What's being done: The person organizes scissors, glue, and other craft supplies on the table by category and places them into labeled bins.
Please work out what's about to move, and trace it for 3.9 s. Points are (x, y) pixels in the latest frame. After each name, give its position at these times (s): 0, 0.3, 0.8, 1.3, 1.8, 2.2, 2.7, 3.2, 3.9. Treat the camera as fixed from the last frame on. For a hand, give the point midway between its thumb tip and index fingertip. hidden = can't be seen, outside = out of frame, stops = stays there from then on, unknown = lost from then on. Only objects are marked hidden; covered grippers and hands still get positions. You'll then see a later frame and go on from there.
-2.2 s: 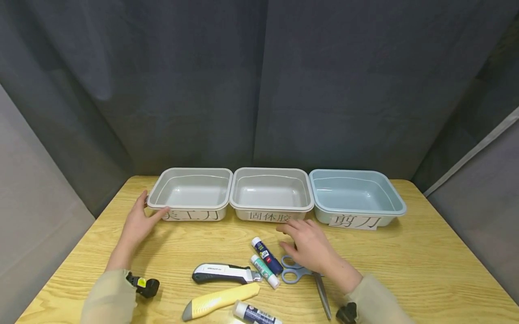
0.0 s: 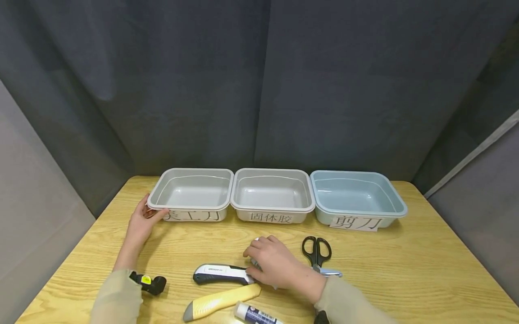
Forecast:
black and white utility knife: (226, 274) (226, 274) (226, 274) (228, 273) (234, 259) (237, 242) (231, 223) (221, 210) (208, 195)
right hand: (253, 261) (249, 263) (247, 273) (252, 269) (256, 255) (259, 238) (253, 220) (244, 208) (232, 197)

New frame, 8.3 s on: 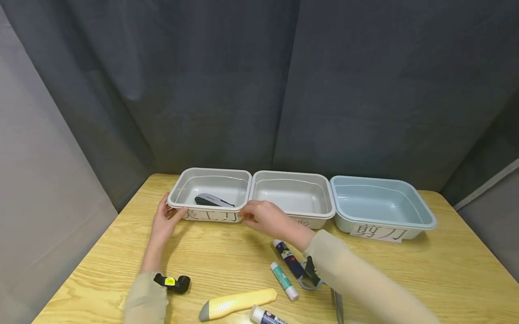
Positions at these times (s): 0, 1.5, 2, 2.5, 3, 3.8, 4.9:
yellow utility knife: (238, 302) (238, 302) (238, 302) (236, 300) (235, 282) (232, 242) (222, 199)
right hand: (249, 218) (265, 283) (263, 291) (261, 286) (261, 272) (257, 236) (249, 198)

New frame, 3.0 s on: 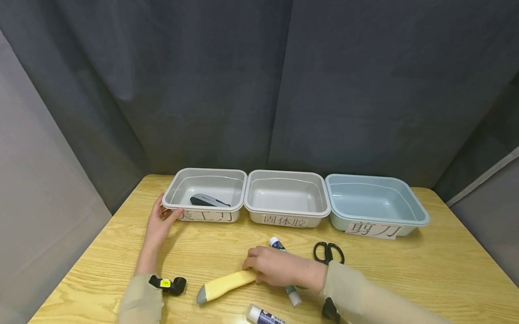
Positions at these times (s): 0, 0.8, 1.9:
yellow utility knife: (231, 283) (228, 243) (218, 199)
right hand: (257, 271) (253, 235) (244, 198)

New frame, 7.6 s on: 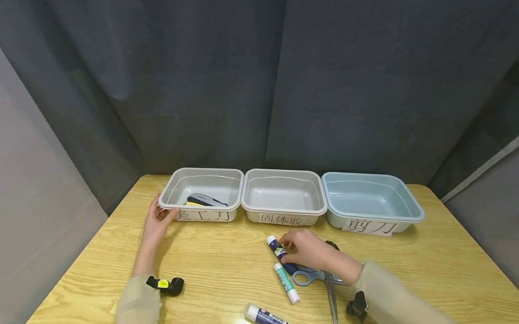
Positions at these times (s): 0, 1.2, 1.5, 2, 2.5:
dark blue glue stick: (281, 254) (276, 243) (277, 234) (281, 213) (284, 195)
right hand: (287, 249) (287, 245) (288, 234) (292, 211) (294, 195)

